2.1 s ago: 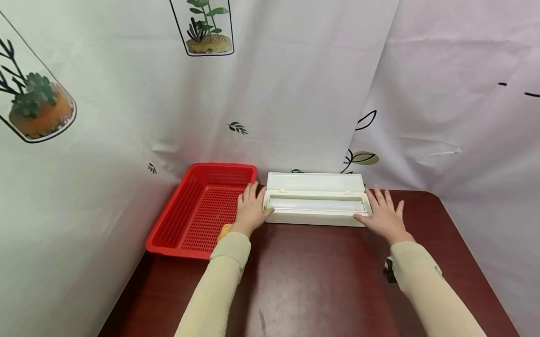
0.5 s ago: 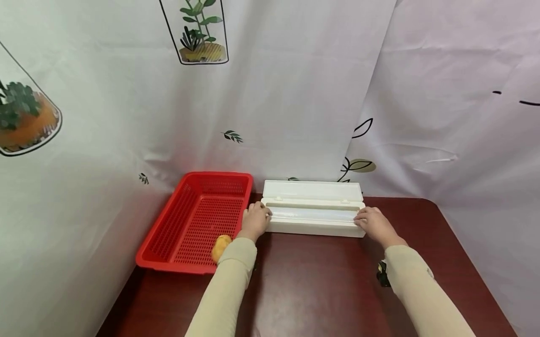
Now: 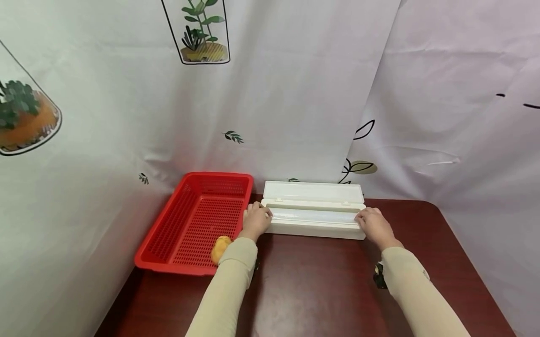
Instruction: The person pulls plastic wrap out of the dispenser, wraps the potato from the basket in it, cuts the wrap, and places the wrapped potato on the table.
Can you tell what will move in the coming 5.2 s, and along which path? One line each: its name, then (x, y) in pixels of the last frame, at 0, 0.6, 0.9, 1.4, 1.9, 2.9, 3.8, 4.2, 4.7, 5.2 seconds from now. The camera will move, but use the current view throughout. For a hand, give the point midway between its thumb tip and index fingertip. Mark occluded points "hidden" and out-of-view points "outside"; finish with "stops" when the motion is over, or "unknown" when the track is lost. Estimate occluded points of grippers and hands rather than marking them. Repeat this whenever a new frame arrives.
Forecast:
clear plastic wrap sheet: hidden hidden hidden hidden (316, 211) (316, 205) (317, 202) (318, 201) (319, 198) (321, 196)
left hand: (266, 219) (269, 215) (270, 212) (268, 208) (267, 204) (269, 193) (267, 185) (266, 183) (264, 179) (262, 176)
right hand: (356, 222) (358, 214) (358, 213) (358, 211) (360, 207) (367, 198) (375, 190) (378, 190) (383, 185) (392, 182)

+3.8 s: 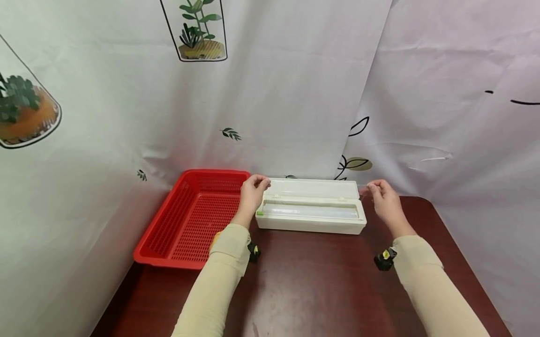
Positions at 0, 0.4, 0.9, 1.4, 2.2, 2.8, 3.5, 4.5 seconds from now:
clear plastic wrap sheet: (313, 197) (314, 196) (314, 193) (317, 190) (319, 188) (321, 231) (316, 278) (312, 272)
left hand: (264, 181) (263, 179) (261, 174) (259, 171) (254, 166) (249, 244) (258, 318) (259, 313)
right hand: (369, 185) (373, 184) (377, 180) (385, 176) (397, 171) (412, 245) (379, 336) (364, 332)

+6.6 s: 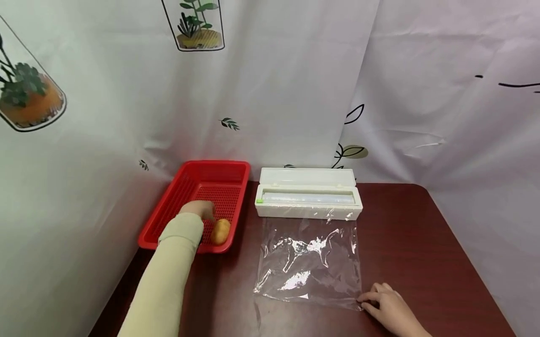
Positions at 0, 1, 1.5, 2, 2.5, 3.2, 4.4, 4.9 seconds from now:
yellow potato: (220, 231) (222, 228) (219, 198) (224, 206) (244, 204) (266, 210) (292, 222) (299, 227)
left hand: (209, 223) (218, 228) (214, 199) (217, 208) (238, 205) (261, 212) (287, 224) (295, 229)
right hand: (358, 307) (364, 300) (365, 299) (367, 297) stops

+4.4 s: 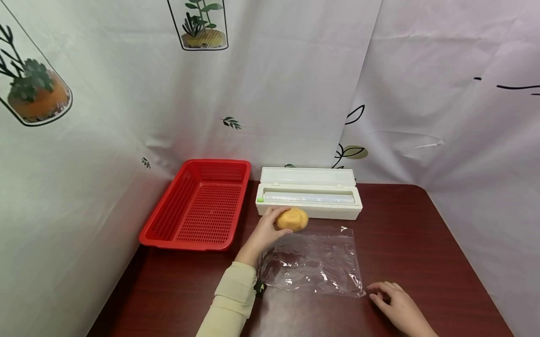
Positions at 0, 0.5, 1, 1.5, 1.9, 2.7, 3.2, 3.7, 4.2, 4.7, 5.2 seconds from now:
yellow potato: (292, 220) (300, 225) (305, 234) (312, 238) stops
left hand: (288, 222) (295, 228) (302, 235) (308, 241) (309, 242) (309, 241) (308, 240) (307, 236) (304, 230) stops

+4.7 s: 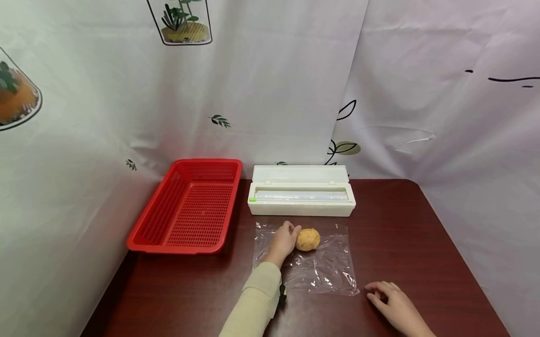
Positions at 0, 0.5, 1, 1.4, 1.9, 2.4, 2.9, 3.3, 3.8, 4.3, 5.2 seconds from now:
green slide cutter: (252, 199) (252, 199) (252, 199) (252, 199) (252, 199) (252, 199) (252, 197) (253, 200) (257, 200) (262, 199) (300, 200)
left hand: (294, 231) (295, 229) (301, 236) (299, 237) (278, 215) (247, 209) (249, 200) stops
right hand: (366, 297) (359, 295) (353, 295) (353, 296) (348, 268) (278, 204) (248, 199) (251, 201) (255, 201) (260, 201) (300, 201)

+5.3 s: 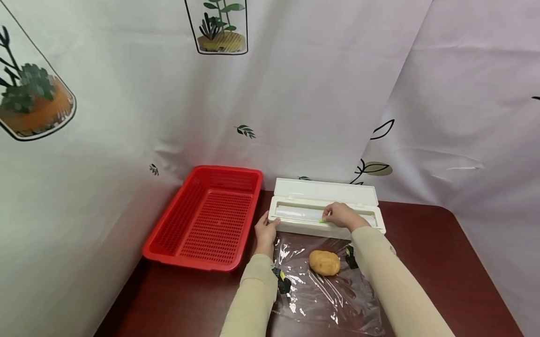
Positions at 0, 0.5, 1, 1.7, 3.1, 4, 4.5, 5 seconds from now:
green slide cutter: (322, 220) (324, 221) (351, 224) (379, 227) stops
left hand: (269, 217) (270, 216) (270, 215) (269, 216) (271, 224) (274, 228) (271, 245) (272, 257)
right hand: (322, 222) (319, 224) (345, 226) (377, 228) (369, 238) (372, 238) (375, 259) (370, 272)

